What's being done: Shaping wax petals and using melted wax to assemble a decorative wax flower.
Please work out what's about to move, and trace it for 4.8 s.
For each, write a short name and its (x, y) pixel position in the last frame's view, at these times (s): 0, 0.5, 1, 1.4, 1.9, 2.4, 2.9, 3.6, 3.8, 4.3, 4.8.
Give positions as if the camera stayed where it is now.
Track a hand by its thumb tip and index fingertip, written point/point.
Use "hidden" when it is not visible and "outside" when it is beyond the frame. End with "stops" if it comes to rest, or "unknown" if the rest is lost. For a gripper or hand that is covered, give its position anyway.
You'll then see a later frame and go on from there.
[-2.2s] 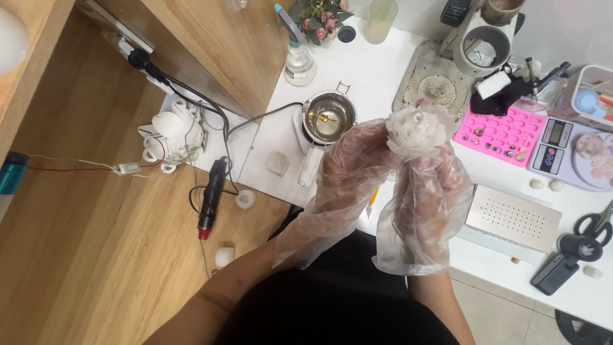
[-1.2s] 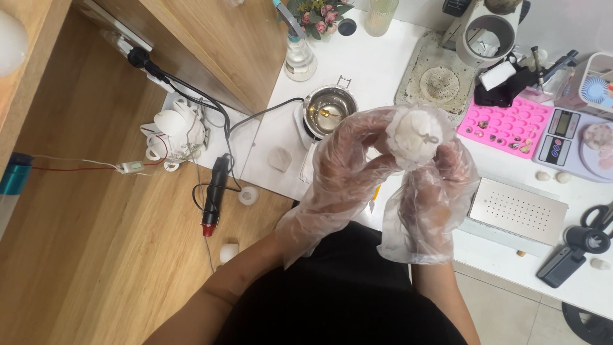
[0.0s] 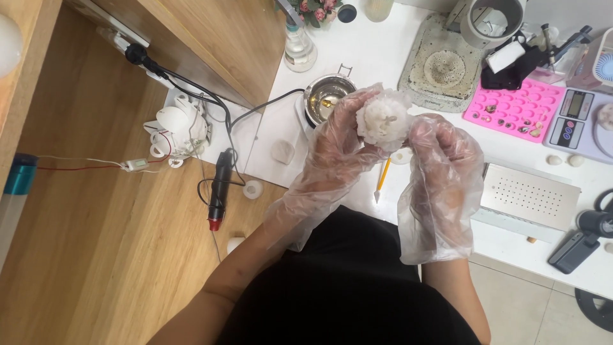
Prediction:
white wax flower: (384, 122) (382, 126) (385, 131) (383, 131) (381, 130) (371, 130) (359, 127) (349, 122) (351, 123) (352, 120) (363, 118)
left hand: (390, 153)/(376, 98) (390, 153)/(375, 99) (391, 162)/(386, 112) (392, 159)/(380, 110) (391, 160)/(378, 105) (387, 156)/(356, 97) (376, 147)/(342, 101) (364, 147)/(334, 104) (365, 148)/(334, 105) (367, 149)/(340, 103) (351, 143)/(341, 100)
right hand: (420, 126)/(410, 123) (430, 124)/(417, 129) (453, 108)/(412, 104) (449, 114)/(408, 109) (407, 107)/(400, 108) (390, 113)/(390, 116) (380, 112)/(379, 111) (380, 112)/(378, 118) (384, 116)/(381, 121) (392, 119)/(385, 124) (399, 119)/(390, 126)

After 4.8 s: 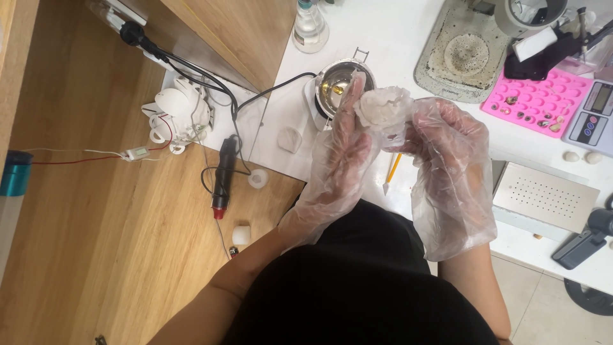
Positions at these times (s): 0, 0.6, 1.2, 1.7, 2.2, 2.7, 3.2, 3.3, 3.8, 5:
white wax flower: (383, 109) (391, 125) (379, 106) (377, 109) (379, 116) (382, 118) (376, 113) (379, 116) (396, 137) (365, 129)
left hand: (369, 139)/(359, 88) (397, 160)/(386, 90) (375, 138)/(377, 90) (390, 137)/(377, 96) (401, 145)/(385, 97) (413, 158)/(396, 99) (406, 139)/(389, 98) (406, 147)/(395, 107) (410, 163)/(401, 104) (387, 152)/(377, 109)
right hand: (425, 112)/(413, 119) (454, 102)/(415, 115) (485, 99)/(432, 109) (500, 108)/(437, 95) (513, 105)/(460, 97) (475, 104)/(408, 83) (467, 157)/(418, 128) (474, 153)/(421, 136) (417, 105)/(423, 111) (470, 98)/(448, 123)

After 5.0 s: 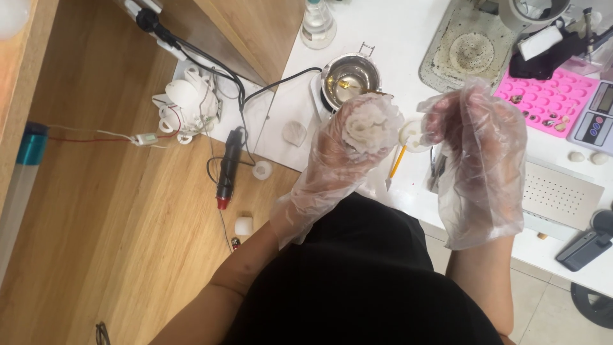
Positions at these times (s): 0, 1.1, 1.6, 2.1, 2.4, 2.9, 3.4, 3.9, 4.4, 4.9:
white wax flower: (370, 126) (292, 110) (300, 92) (314, 85) (318, 83) (321, 83) (324, 80) stops
long gold spoon: (364, 89) (363, 91) (377, 88) (383, 88) (367, 98) (366, 95) (366, 94) (358, 92) (356, 94) (386, 83)
left hand: (391, 149)/(382, 105) (312, 128)/(304, 103) (321, 115)/(312, 82) (331, 109)/(320, 74) (335, 105)/(321, 69) (336, 107)/(323, 71) (338, 106)/(327, 69) (337, 104)/(330, 71) (322, 98)/(327, 84) (342, 93)/(334, 74)
right hand: (476, 95)/(453, 120) (383, 86)/(385, 102) (403, 91)/(404, 103) (435, 92)/(434, 109) (415, 100)/(420, 119) (412, 97)/(418, 118) (410, 98)/(415, 120) (389, 100)/(404, 128) (390, 103)/(407, 134) (442, 93)/(445, 136)

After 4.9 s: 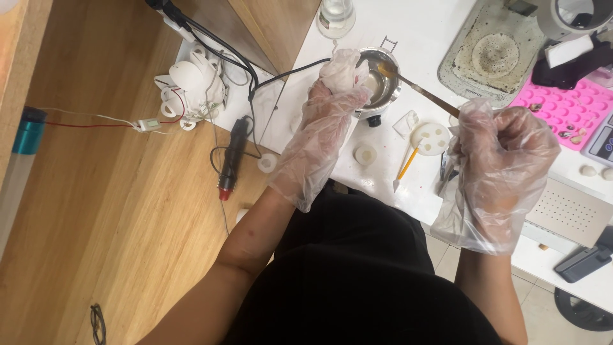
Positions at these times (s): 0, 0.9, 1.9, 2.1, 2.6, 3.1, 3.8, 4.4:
white wax flower: (344, 73) (348, 71) (350, 100) (356, 115) (311, 107) (321, 102) (338, 91) (353, 93)
long gold spoon: (428, 96) (419, 108) (480, 102) (454, 97) (395, 93) (396, 99) (454, 64) (438, 98)
left hand: (362, 92)/(354, 71) (373, 94)/(357, 61) (384, 127)/(367, 82) (389, 146)/(374, 95) (348, 119)/(329, 88) (353, 124)/(340, 84) (358, 117)/(336, 75) (376, 115)/(365, 75)
right hand: (477, 105)/(475, 150) (471, 117)/(471, 155) (552, 123)/(540, 157) (506, 109)/(495, 136) (411, 96)/(416, 118) (414, 100)/(414, 116) (508, 83)/(500, 106) (514, 108)/(514, 156)

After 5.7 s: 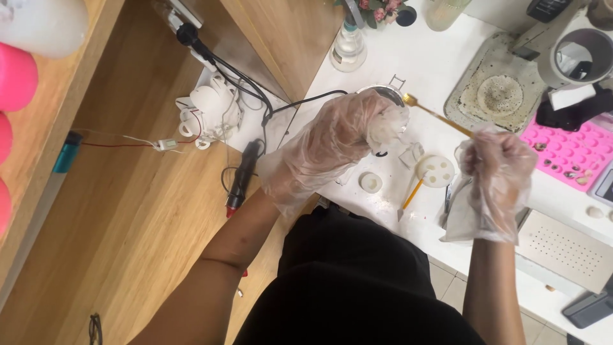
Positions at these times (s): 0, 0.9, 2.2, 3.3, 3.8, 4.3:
white wax flower: (387, 127) (380, 131) (378, 145) (378, 144) (386, 137) (383, 123)
long gold spoon: (442, 118) (419, 126) hidden hidden hidden (540, 113)
left hand: (381, 130)/(384, 101) (378, 129)/(390, 99) (381, 131)/(404, 103) (384, 130)/(403, 107) (369, 130)/(385, 115) (406, 152)/(398, 109)
right hand: (482, 134)/(479, 149) (433, 126)/(432, 135) unknown

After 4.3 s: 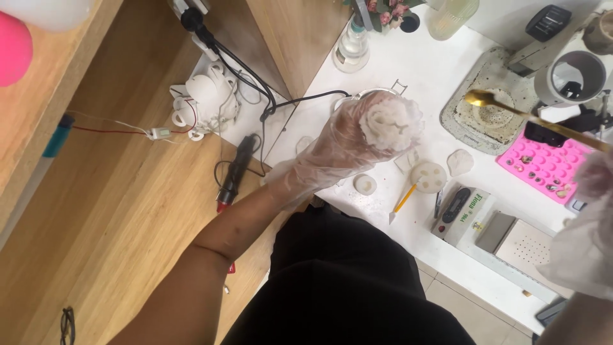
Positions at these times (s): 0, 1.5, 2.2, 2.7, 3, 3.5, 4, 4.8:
white wax flower: (391, 124) (428, 120) (430, 144) (428, 141) (429, 139) (426, 148) (428, 145) (411, 110)
left hand: (411, 153)/(407, 110) (442, 139)/(432, 101) (436, 159)/(433, 136) (435, 164)/(439, 130) (437, 158)/(435, 129) (422, 170)/(422, 118) (418, 170)/(407, 117) (438, 133)/(424, 99)
right hand: (595, 137)/(588, 158) (419, 175)/(426, 115) (466, 116)/(458, 135) (474, 124)/(463, 134) (497, 125)/(468, 131) (466, 130)/(464, 116) (479, 121)/(474, 118) (467, 149)/(448, 108)

